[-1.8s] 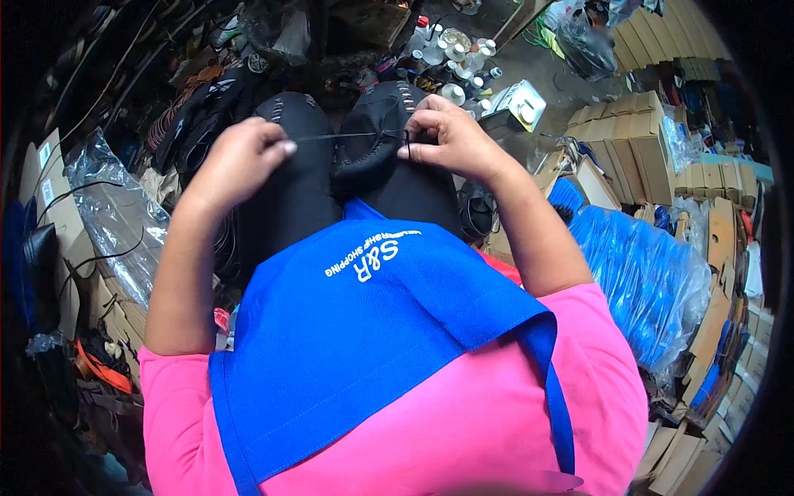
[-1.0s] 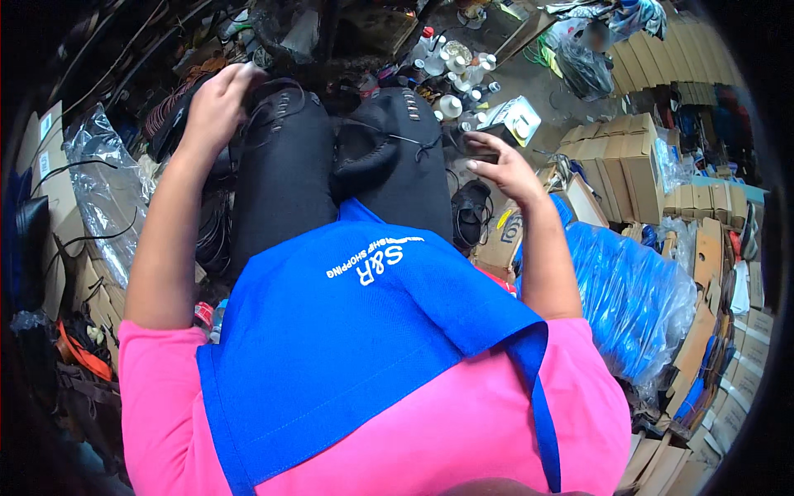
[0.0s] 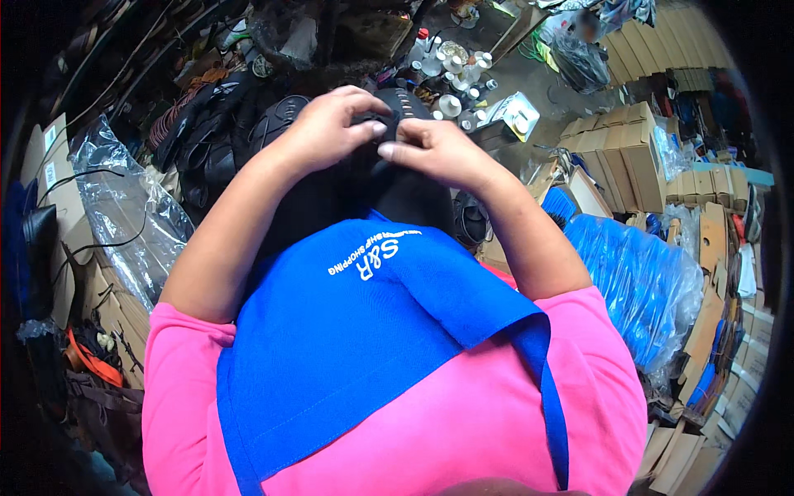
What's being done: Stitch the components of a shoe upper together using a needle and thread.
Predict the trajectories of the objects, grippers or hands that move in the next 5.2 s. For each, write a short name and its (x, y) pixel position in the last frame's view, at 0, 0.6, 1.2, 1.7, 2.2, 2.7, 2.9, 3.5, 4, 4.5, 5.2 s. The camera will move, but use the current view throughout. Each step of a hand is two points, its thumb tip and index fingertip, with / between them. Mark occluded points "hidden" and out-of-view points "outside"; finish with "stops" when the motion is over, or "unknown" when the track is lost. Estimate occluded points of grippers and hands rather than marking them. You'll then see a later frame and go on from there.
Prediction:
metal sewing needle: hidden hidden hidden hidden hidden (362, 153) (373, 145) (381, 146) (384, 148) (388, 147) (402, 142)
black thread: (275, 120) (404, 156) (401, 153) (406, 155) (390, 148) (346, 132) (359, 126) (356, 127) (359, 129) (400, 154) (288, 115)
left hand: (376, 127)/(382, 113) (385, 140)/(393, 134) (379, 141)/(396, 133) (385, 144)/(400, 135) (379, 136)/(392, 124) (333, 156)/(347, 145) (345, 156)/(356, 143) (347, 148)/(365, 140) (350, 151)/(365, 142) (364, 150)/(377, 141) (379, 153)/(380, 141)
right hand: (387, 151)/(406, 157) (430, 163)/(418, 149) (421, 151)/(415, 143) (422, 149)/(413, 144) (405, 153)/(404, 145) (410, 171)/(399, 152) (417, 166)/(403, 150) (427, 151)/(405, 142) (428, 152)/(407, 145) (424, 153)/(404, 145) (400, 149)/(398, 142)

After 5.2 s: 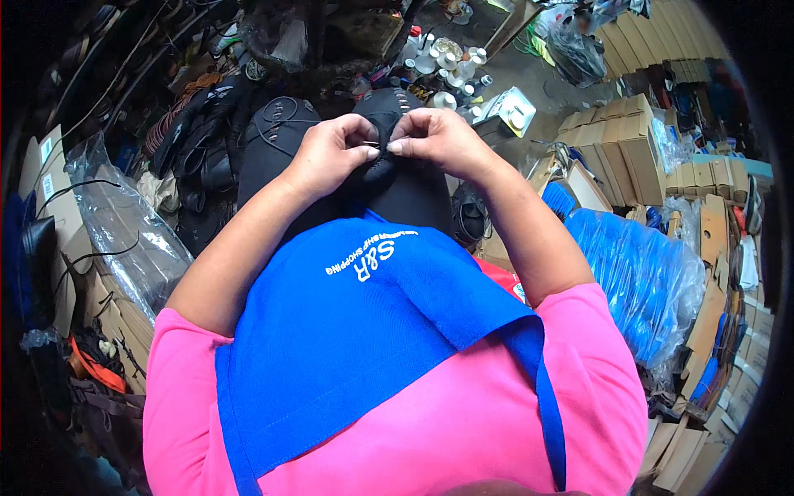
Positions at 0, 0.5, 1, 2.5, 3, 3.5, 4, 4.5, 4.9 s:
metal sewing needle: (395, 141) (405, 138) (417, 137) hidden hidden hidden (388, 133) (383, 140) hidden
black thread: (279, 118) (367, 127) (388, 136) (295, 138) (354, 143) (344, 126) (398, 138) (383, 146) (373, 137)
left hand: (372, 154)/(373, 141) (348, 152)/(347, 143) (363, 149)/(367, 139) unknown
right hand: (393, 149)/(391, 141) (416, 159)/(419, 147) (450, 109)/(459, 100) (586, 194)/(587, 186) (423, 168)/(414, 159) (459, 127)/(447, 121) (406, 133)/(399, 125) (419, 145)/(398, 139) (403, 138)/(395, 138)

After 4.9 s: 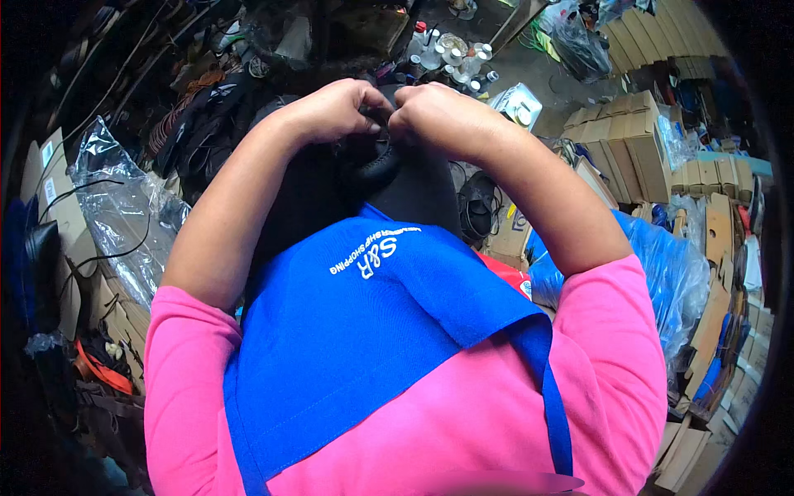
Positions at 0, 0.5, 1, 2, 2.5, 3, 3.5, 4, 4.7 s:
metal sewing needle: hidden hidden hidden hidden hidden (427, 142) (391, 148) (386, 149) (379, 150)
black thread: (378, 134) (380, 137) (380, 129) (337, 144) (319, 120) (395, 154) (389, 157) (382, 157) (353, 143)
left hand: (375, 135)/(387, 119) (356, 147)/(358, 130) (277, 61)/(293, 78) (350, 179)/(356, 158) (369, 190)/(359, 168) (357, 164)/(353, 148) (373, 138)/(381, 132) (371, 141)/(383, 135) (330, 127)/(350, 113)
right hand: (409, 135)/(401, 135) (408, 147)/(414, 134) (463, 84)/(460, 113) (378, 137)/(409, 141) (386, 133)/(414, 134) (440, 171)/(451, 178) (416, 156)/(407, 147) (411, 150)/(404, 140) (408, 160)/(396, 148)

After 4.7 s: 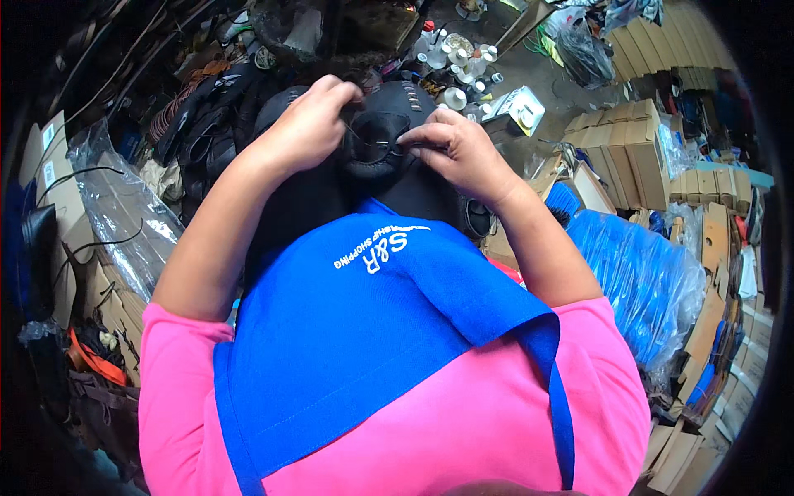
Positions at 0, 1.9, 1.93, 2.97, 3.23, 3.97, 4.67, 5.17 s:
metal sewing needle: (388, 145) (398, 145) (398, 145) (378, 143) (372, 143) hidden hidden hidden
black thread: (362, 136) (352, 121) (352, 121) (286, 119) (362, 117) (402, 149) (329, 143) (365, 150)
left hand: (340, 120)/(361, 107) (352, 152)/(365, 143) (353, 152)/(366, 143) (378, 148)/(377, 135) (357, 152)/(352, 142) (370, 146)/(366, 138) (245, 168)/(252, 162) (324, 186)/(321, 187)
right hand: (416, 157)/(406, 144) (426, 154)/(406, 145) (426, 154)/(406, 145) (401, 146)/(404, 140) (420, 145)/(427, 143) (431, 125)/(432, 116) (481, 142)/(478, 140) (419, 127)/(411, 140)

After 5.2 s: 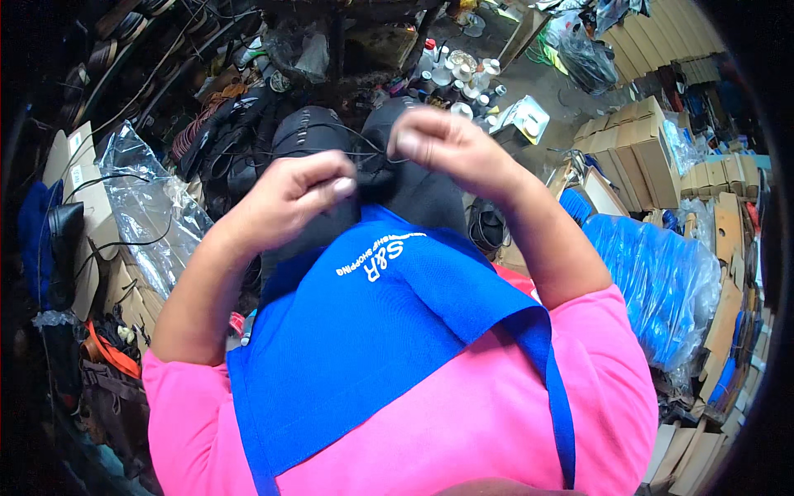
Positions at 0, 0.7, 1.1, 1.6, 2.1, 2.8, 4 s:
black thread: (366, 155) (342, 158) (333, 157) (411, 148) (408, 156) (389, 152) (340, 151)
left hand: (330, 186)/(328, 189) (274, 152)/(294, 123) (265, 170)/(266, 169) (387, 150)/(386, 139) (389, 154)/(394, 149) (381, 153)/(392, 138) (257, 133)/(261, 124)
right hand: (414, 132)/(409, 145) (471, 173)/(468, 149) (478, 151)/(474, 154) (423, 139)/(415, 134) (422, 159)/(412, 150) (414, 156)/(409, 153) (481, 157)/(472, 147)

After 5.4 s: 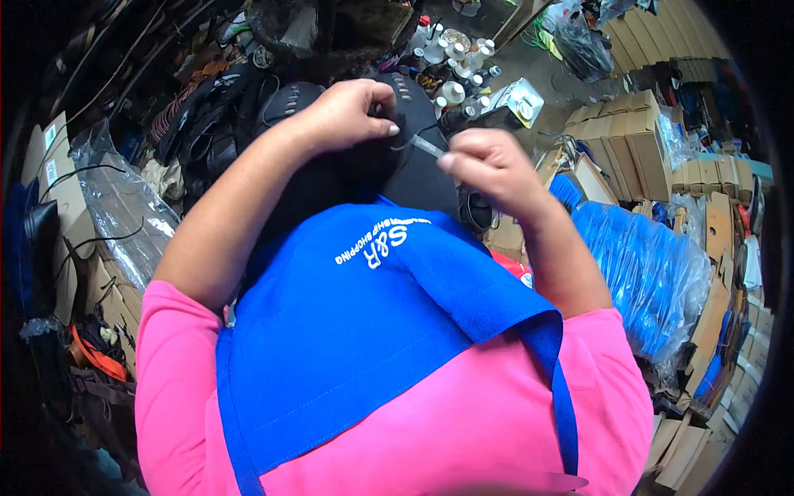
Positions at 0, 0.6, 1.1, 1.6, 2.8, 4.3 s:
metal sewing needle: (427, 146) (395, 142) (392, 139) (397, 140) hidden (394, 140)
black thread: (416, 134) (392, 148) (392, 146) (396, 148) (384, 144) (399, 151)
left hand: (389, 131)/(385, 117) (373, 134)/(389, 127) (379, 133)/(395, 127) (387, 131)/(394, 127) (376, 130)/(390, 118) (355, 141)/(370, 134)
right hand: (436, 163)/(453, 175) (421, 148)/(408, 139) (417, 150)/(409, 142) (424, 146)/(411, 141) (402, 147)/(399, 139) (417, 146)/(400, 138)

